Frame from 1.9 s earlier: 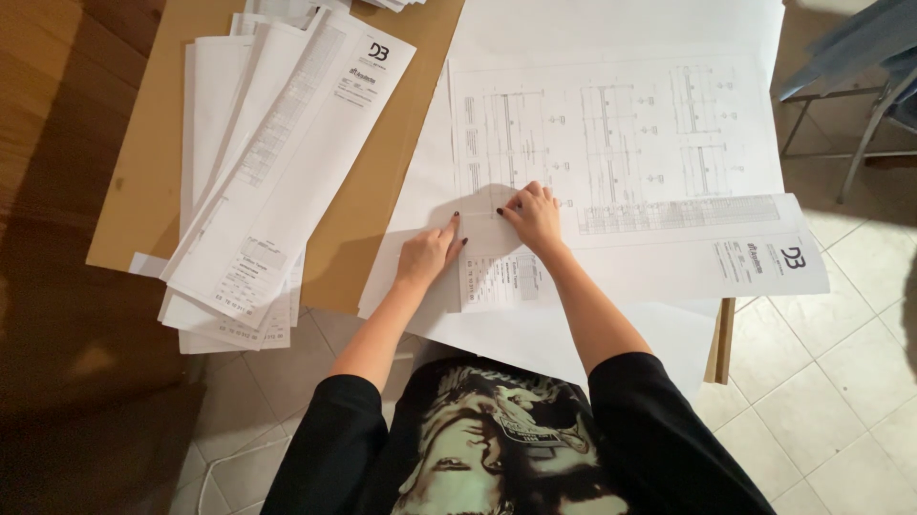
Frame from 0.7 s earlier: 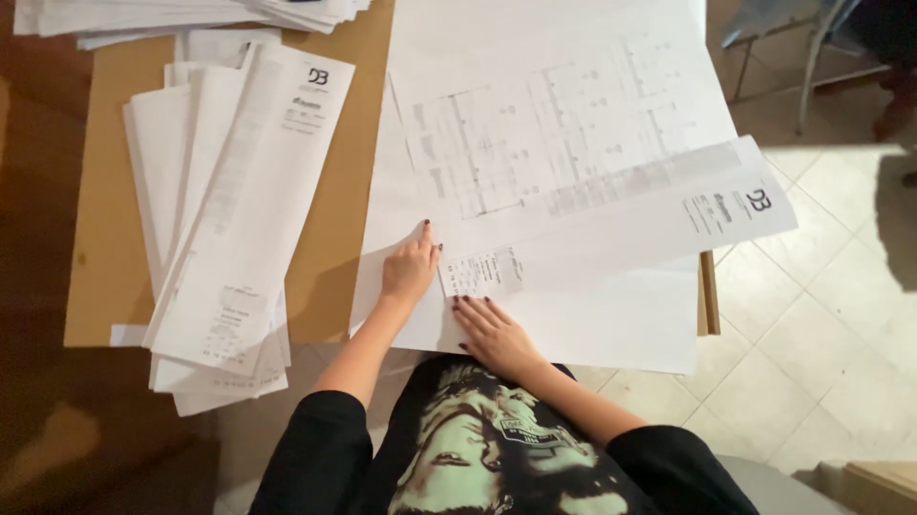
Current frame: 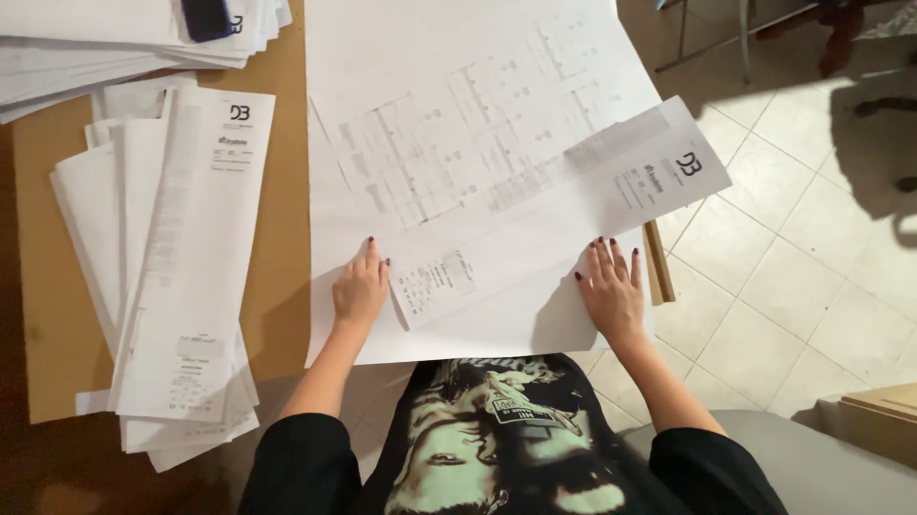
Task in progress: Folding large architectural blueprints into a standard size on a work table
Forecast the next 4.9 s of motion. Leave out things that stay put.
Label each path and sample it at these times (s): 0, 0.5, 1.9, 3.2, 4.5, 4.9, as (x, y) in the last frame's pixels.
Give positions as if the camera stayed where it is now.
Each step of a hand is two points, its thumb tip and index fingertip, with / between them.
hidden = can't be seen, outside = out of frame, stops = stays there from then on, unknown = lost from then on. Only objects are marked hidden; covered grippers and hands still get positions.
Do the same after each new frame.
large white blueprint sheet with DB logo: (504, 169) (508, 165) (502, 174) (570, 69) (511, 241) (505, 234)
left hand: (385, 264)/(373, 241) (506, 283)/(511, 268) (477, 300)/(482, 299) (548, 205)/(551, 188) (518, 268)/(525, 237) (538, 305)/(562, 270)
right hand: (578, 273)/(590, 247) (587, 273)/(595, 248) (587, 277)/(587, 250) (597, 273)/(616, 233) (670, 228)/(673, 235) (655, 215)/(667, 194)

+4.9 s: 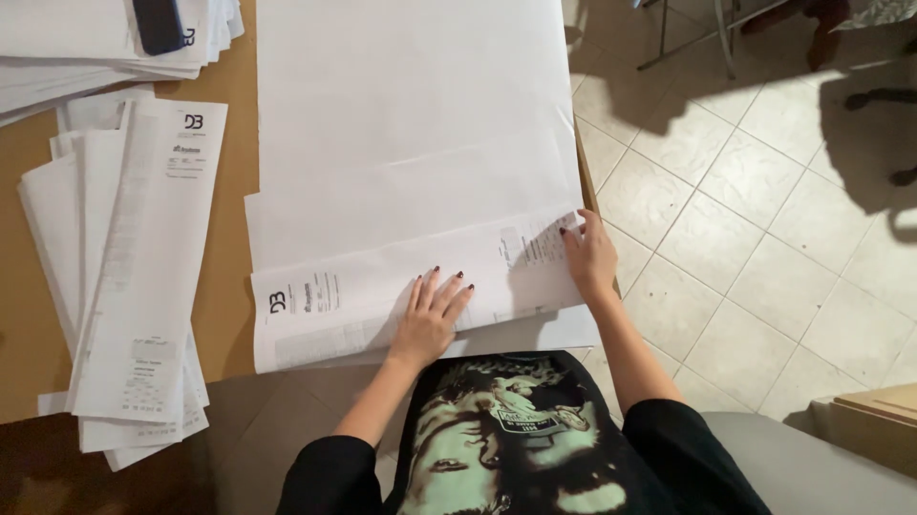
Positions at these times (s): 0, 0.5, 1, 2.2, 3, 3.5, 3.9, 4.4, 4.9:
large white blueprint sheet with DB logo: (418, 255) (416, 253) (411, 251) (419, 225) (411, 208) (451, 81) (412, 167) (412, 227) (423, 245)
left hand: (454, 324)/(473, 289) (459, 314)/(471, 283) (465, 319)/(472, 283) (424, 318)/(417, 289) (420, 284)/(437, 277) (391, 205)/(408, 192) (396, 274)/(340, 254) (412, 298)/(419, 291) (421, 223)/(430, 215)
right hand: (568, 233)/(579, 212) (565, 230)/(566, 204) (562, 230)/(564, 201) (572, 280)/(560, 236) (580, 294)/(588, 255) (441, 288)/(498, 250) (458, 258)/(442, 250) (560, 295)/(547, 281) (544, 250)/(540, 246)

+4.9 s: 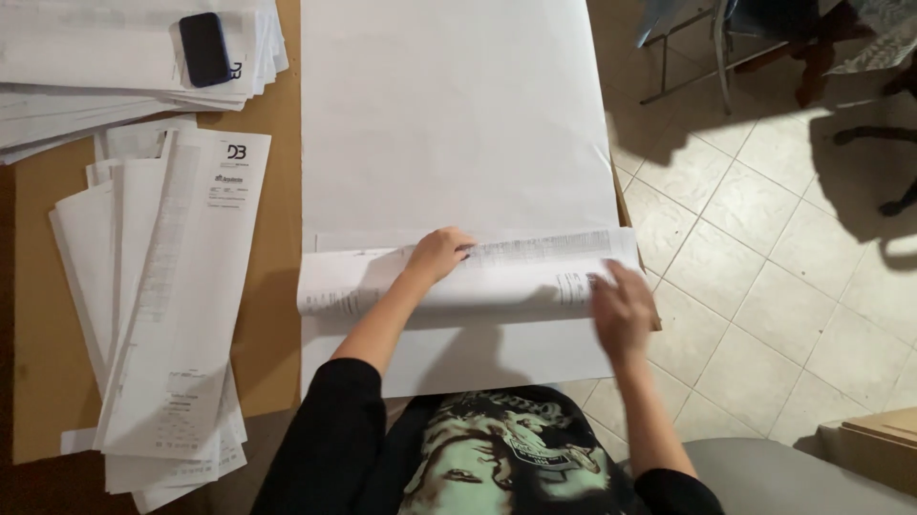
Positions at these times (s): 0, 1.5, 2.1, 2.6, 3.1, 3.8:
left hand: (465, 255)/(474, 246) (462, 245)/(459, 242) (486, 281)/(467, 251) (484, 282)/(467, 251) (420, 290)/(413, 260) (328, 294)/(303, 291)
right hand: (594, 283)/(590, 279) (495, 247)/(509, 244) (495, 247)/(509, 243) (493, 245)/(507, 239) (537, 288)/(540, 258) (619, 301)/(641, 280)

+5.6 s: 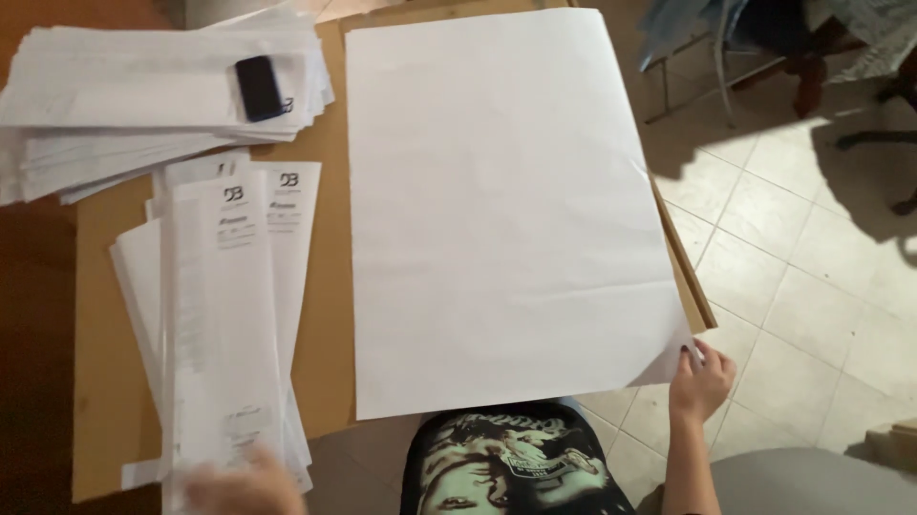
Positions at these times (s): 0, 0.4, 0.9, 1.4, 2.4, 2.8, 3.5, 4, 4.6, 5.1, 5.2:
large white blueprint sheet with DB logo: (499, 207) (501, 203) (498, 217) (502, 211) (500, 200) (501, 197) (502, 198) (508, 197) (503, 201) (579, 253) (599, 195)
right hand: (687, 349)/(697, 341) (704, 323)/(704, 310) (672, 314)/(674, 297) (650, 305)/(663, 320) (663, 289)/(675, 264) (660, 288)/(668, 264) (648, 349)/(644, 323) (669, 349)/(671, 322) (677, 344)/(680, 316) (582, 357)/(653, 315) (572, 356)/(641, 312)

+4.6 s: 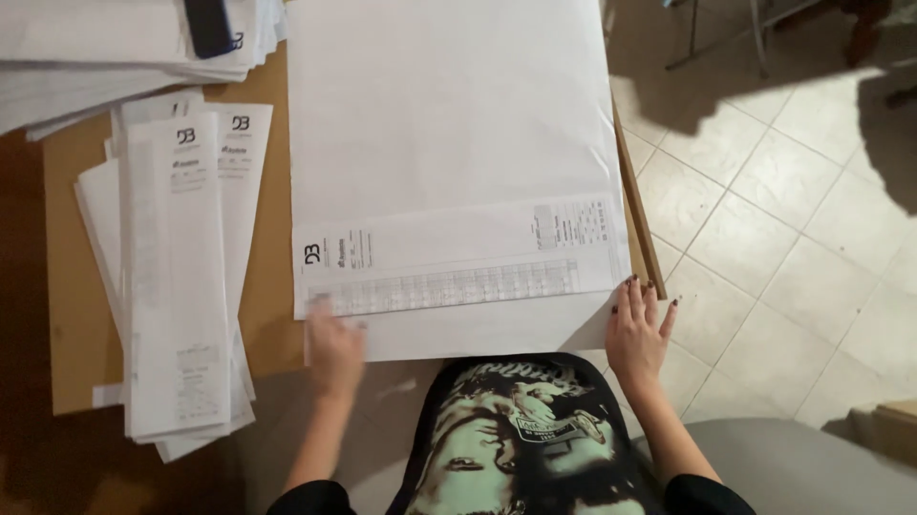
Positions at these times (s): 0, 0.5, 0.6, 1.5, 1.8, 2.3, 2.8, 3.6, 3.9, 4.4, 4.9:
large white blueprint sheet with DB logo: (453, 154) (510, 216) (529, 154) (461, 170) (484, 165) (483, 151) (485, 141) (480, 134) (483, 137) (484, 142) (485, 151)
left hand: (361, 324)/(342, 312) (535, 258)/(545, 230) (509, 238)/(524, 222) (331, 324)/(336, 310) (402, 332)/(405, 317) (413, 286)/(412, 291) (395, 293)/(395, 293) (378, 261)/(358, 249) (382, 251)/(362, 247) (379, 250)/(364, 228) (380, 254)/(364, 230)
right hand: (615, 314)/(622, 286) (499, 322)/(570, 285) (488, 320)/(554, 282) (531, 294)/(507, 269) (477, 312)/(468, 308) (391, 248)/(403, 245) (388, 220)/(402, 217) (386, 218)/(400, 216) (385, 221)/(395, 213) (390, 346)/(387, 313) (557, 256)/(574, 229)

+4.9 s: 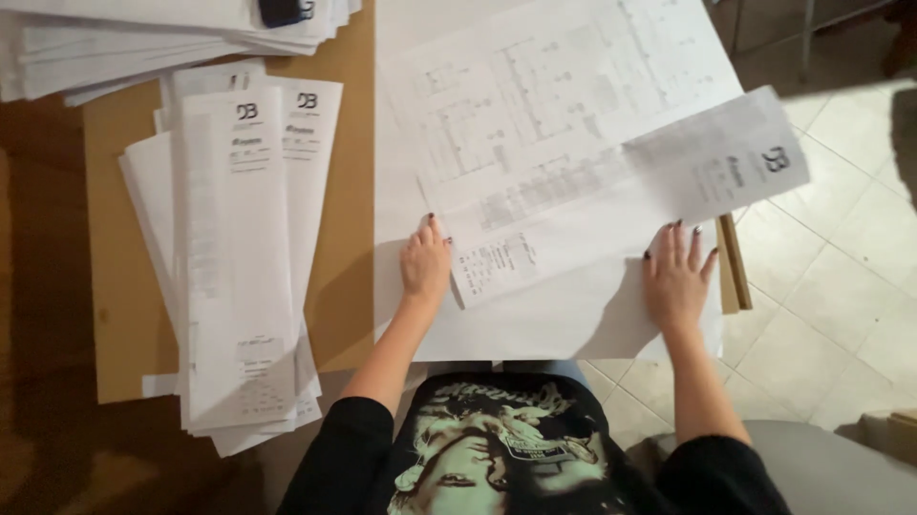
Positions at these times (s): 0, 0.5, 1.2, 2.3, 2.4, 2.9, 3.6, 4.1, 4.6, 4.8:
large white blueprint sheet with DB logo: (573, 143) (567, 151) (537, 189) (641, 96) (615, 112) (553, 203) (531, 220) (526, 209) stops
left hand: (448, 245)/(433, 220) (558, 273)/(577, 247) (537, 303)/(544, 293) (571, 280)/(536, 277) (566, 301)/(500, 280) (558, 315)/(568, 304) (567, 305)/(584, 261) (550, 290)/(578, 256) (555, 291)/(579, 256) (558, 292)/(579, 255)
right hand: (641, 256)/(661, 229) (638, 267)/(642, 253) (727, 240)/(721, 246) (682, 263)/(663, 244) (668, 266)/(648, 250) (646, 311)/(634, 295) (685, 223)/(698, 209) (681, 214)/(689, 188) stops

